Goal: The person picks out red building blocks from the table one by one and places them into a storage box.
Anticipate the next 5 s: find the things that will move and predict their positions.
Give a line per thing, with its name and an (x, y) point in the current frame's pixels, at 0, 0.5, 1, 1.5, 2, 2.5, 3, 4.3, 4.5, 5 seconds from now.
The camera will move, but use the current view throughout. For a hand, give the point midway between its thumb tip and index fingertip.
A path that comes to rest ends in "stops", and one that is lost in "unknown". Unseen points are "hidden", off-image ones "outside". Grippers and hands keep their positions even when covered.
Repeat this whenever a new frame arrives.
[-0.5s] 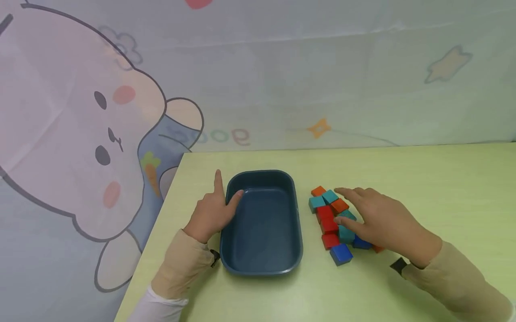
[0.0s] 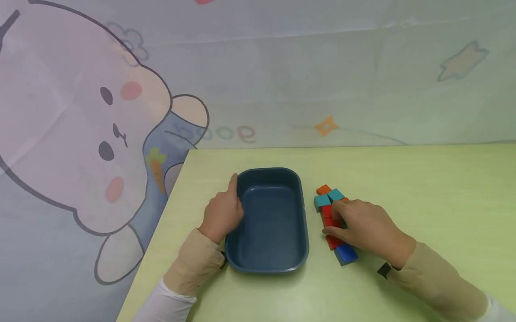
red block: (331, 223) (332, 219) (279, 214) (268, 230) stops
red block: (327, 211) (327, 211) (327, 211) (327, 211) (326, 213) (329, 209) (282, 189) (269, 209) stops
left hand: (245, 184) (245, 184) (245, 184) (244, 189) (243, 193) stops
right hand: (335, 224) (336, 216) (294, 208) (322, 196) (326, 206) (330, 204) (295, 192) (334, 238) (335, 236) (336, 230)

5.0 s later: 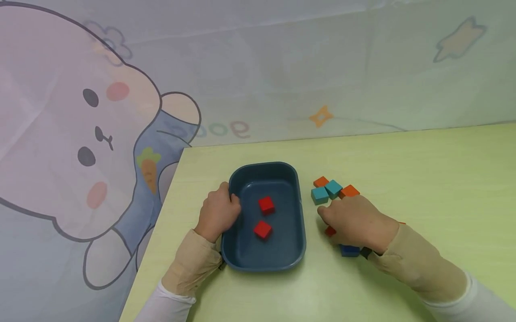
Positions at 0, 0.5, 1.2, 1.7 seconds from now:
red block: (331, 232) (330, 235) (323, 222) (317, 199)
right hand: (335, 223) (335, 226) (326, 213) (316, 199)

